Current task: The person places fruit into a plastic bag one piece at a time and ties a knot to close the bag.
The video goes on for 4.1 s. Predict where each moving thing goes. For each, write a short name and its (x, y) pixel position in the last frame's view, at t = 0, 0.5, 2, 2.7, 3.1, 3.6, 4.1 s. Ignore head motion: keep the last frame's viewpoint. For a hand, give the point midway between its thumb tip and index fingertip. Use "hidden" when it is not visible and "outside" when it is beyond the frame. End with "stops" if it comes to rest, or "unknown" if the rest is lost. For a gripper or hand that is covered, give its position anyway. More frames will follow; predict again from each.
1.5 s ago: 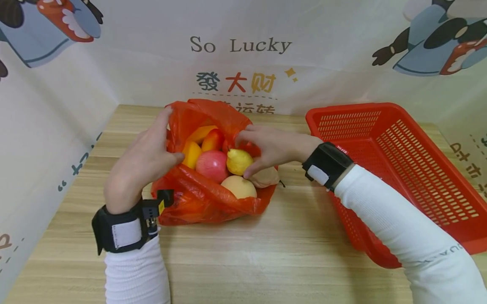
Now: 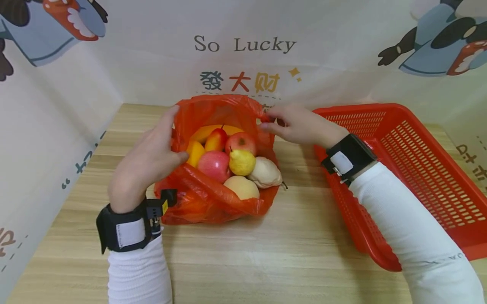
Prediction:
red plastic bag of fruit: (219, 167) (229, 162) (229, 162) (231, 156) (232, 151) (239, 162) (241, 165)
yellow pear: (242, 162) (242, 162) (242, 162) (221, 154) (205, 139) (215, 149) (214, 149)
left hand: (187, 131) (223, 137) (205, 183) (180, 126) unknown
right hand: (257, 132) (267, 113) (285, 110) (302, 101) (312, 73) (318, 80) (302, 110)

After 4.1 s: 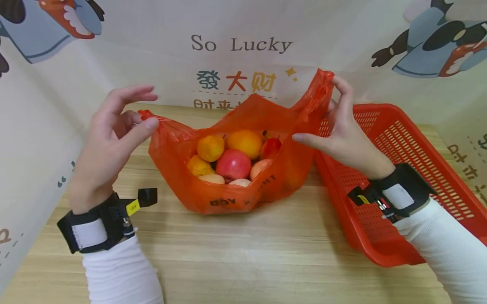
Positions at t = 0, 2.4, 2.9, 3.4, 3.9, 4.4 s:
red plastic bag of fruit: (237, 164) (249, 165) (251, 164) (250, 165) (253, 164) (255, 161)
yellow pear: (211, 148) (210, 153) (215, 153) (220, 153) (223, 153) hidden
left hand: (162, 116) (189, 155) (192, 140) (192, 118) (197, 112) (191, 102)
right hand: (297, 110) (294, 119) (291, 130) (287, 132) (297, 113) (300, 100)

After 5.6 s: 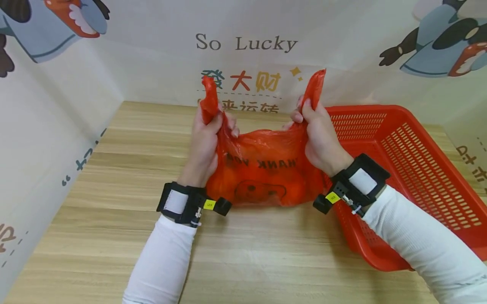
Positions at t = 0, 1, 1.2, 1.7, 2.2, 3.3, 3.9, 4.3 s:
red plastic bag of fruit: (263, 167) (262, 171) (260, 173) stops
left hand: (218, 110) (248, 121) (255, 120) (257, 130) (254, 130) (254, 129) (253, 133) (251, 126)
right hand: (289, 104) (267, 109) (258, 116) (246, 138) (244, 138) (265, 117) (247, 131) (251, 118)

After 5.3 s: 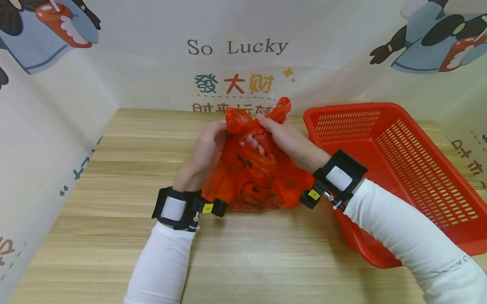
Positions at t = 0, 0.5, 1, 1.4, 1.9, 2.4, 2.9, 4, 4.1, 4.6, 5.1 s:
left hand: (231, 129) (242, 135) (250, 134) (248, 136) (240, 137) (237, 144) (236, 142) (240, 135) (237, 136) (245, 127) (235, 127)
right hand: (248, 126) (248, 129) (249, 130) (244, 136) (243, 146) (253, 151) (256, 136) (260, 132) (260, 132) (258, 135) (258, 139)

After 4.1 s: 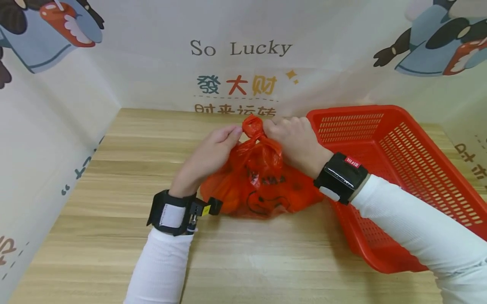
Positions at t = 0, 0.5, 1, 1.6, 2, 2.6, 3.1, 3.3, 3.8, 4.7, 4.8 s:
red plastic bag of fruit: (259, 180) (259, 182) (260, 182) (261, 182) (260, 181) (263, 178) (261, 175) (261, 175) (256, 173) (248, 170) (248, 170)
left hand: (240, 137) (247, 128) (237, 128) (238, 130) (241, 129) (243, 125) (239, 117) (238, 119) (222, 121) stops
right hand: (262, 133) (260, 136) (261, 141) (250, 138) (264, 124) (278, 139) (283, 147) (288, 151) (291, 160) (280, 182) (280, 183)

